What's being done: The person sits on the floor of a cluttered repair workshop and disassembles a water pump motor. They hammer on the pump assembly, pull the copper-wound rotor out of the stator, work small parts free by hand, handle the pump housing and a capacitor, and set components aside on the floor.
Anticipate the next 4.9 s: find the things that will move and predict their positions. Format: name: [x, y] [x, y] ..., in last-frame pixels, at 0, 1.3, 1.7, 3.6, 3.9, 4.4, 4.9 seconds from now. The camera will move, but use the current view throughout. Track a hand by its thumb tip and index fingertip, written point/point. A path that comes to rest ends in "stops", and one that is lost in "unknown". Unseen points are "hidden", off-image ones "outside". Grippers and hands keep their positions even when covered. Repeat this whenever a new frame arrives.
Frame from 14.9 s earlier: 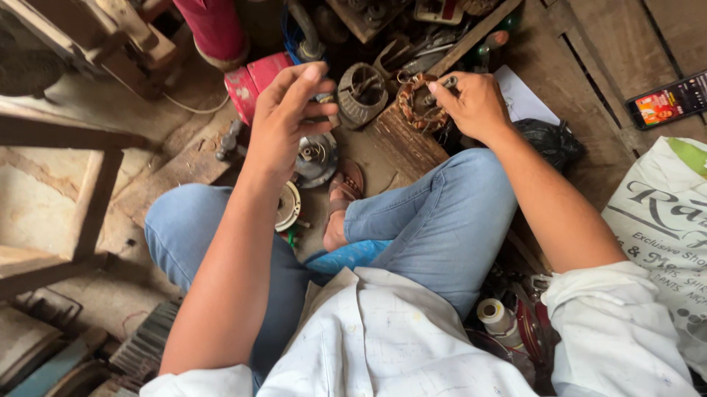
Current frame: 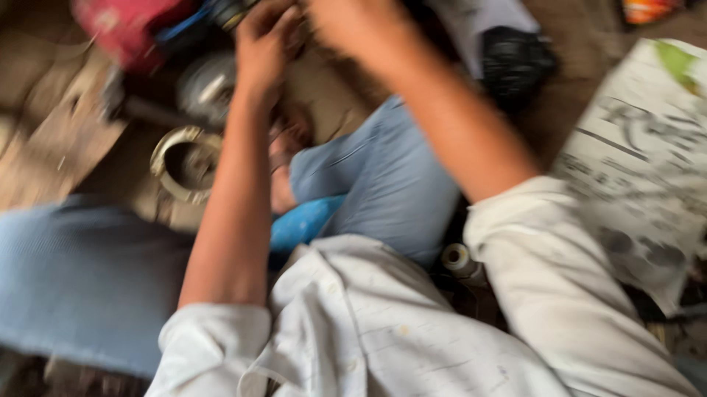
copper-wound motor core with shaft: hidden [351, 40] [351, 35] [327, 8] [319, 3] stops
shallow cream motor end cover: [191, 164] [191, 164] [191, 164] [191, 164] [191, 164] [191, 164] [176, 158]
left hand: [298, 2]/[302, 6] [331, 23]/[322, 23] [334, 21]/[328, 13] [336, 20]/[323, 4] [307, 16]/[283, 8] unknown
right hand: [315, 33]/[313, 17] [331, 25]/[335, 37] [335, 13]/[342, 14] [351, 108]/[372, 37] [348, 170]/[356, 136] [259, 205]/[240, 192] [212, 170]/[234, 158]

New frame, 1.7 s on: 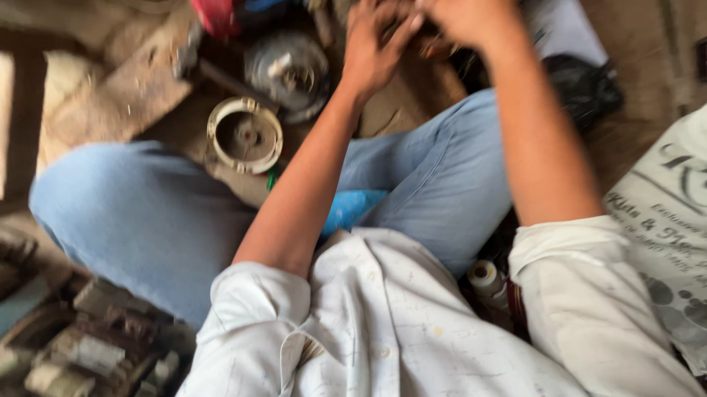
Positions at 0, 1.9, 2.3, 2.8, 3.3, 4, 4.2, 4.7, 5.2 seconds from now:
copper-wound motor core with shaft: [435, 40] [422, 10] [420, 3] stops
shallow cream motor end cover: [244, 136] [244, 136] [244, 136] [244, 136] [233, 129] [145, 67] outside outside outside
left hand: [416, 24]/[410, 15] [419, 23]/[408, 6] [394, 14]/[368, 3] unknown
right hand: [415, 16]/[420, 18] [450, 108]/[493, 44] [405, 169]/[419, 138] [296, 188]/[280, 173] [258, 147]/[280, 139] [230, 81]/[230, 73] [227, 34]/[226, 14] [237, 31]/[256, 14] outside

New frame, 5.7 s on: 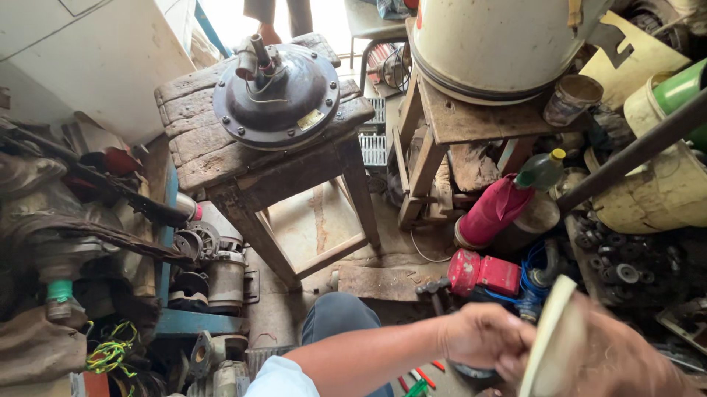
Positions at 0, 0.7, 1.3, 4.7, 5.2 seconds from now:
shallow cream motor end cover: [552, 342] [517, 277] [523, 258] [512, 242] [506, 240]
left hand: [514, 319]/[535, 363] [451, 262]/[488, 298] [445, 233]/[482, 276] [499, 242]/[511, 252] [498, 241]/[520, 255]
right hand: [620, 304]/[587, 331] outside/[613, 380] outside/[635, 384] unknown

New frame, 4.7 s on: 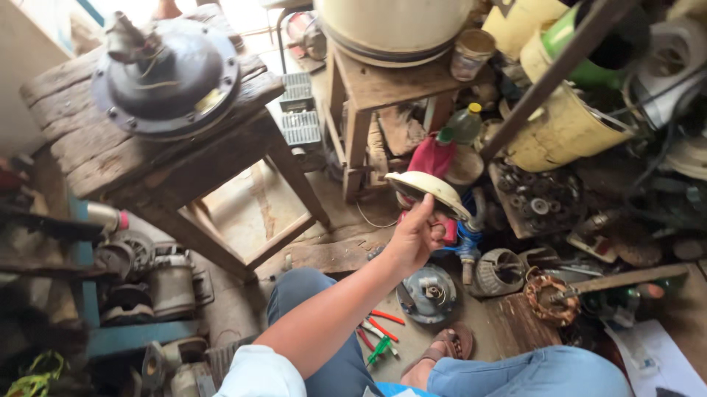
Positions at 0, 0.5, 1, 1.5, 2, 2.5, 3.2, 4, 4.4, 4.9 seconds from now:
shallow cream motor end cover: [432, 195] [429, 194] [438, 205] [433, 261] [449, 275] [454, 272] [448, 270] [445, 270] [444, 268] [441, 263]
cream motor housing with magenta ring: hidden hidden [642, 176] [439, 324] [450, 331] [450, 328] [450, 324] [454, 327] [450, 325] [445, 317]
white capacitor with wires and terminal block: hidden hidden hidden [452, 323] [460, 329] [543, 309] [539, 314] [492, 316] [468, 324] [471, 319]
left hand: [426, 198]/[438, 205] [425, 197]/[446, 206] [406, 197]/[465, 204] [385, 272]/[462, 277] [423, 277]/[492, 294] [413, 269]/[494, 289] [407, 271]/[485, 287] [410, 273]/[487, 286] [409, 271]/[483, 286] [406, 268]/[474, 279]

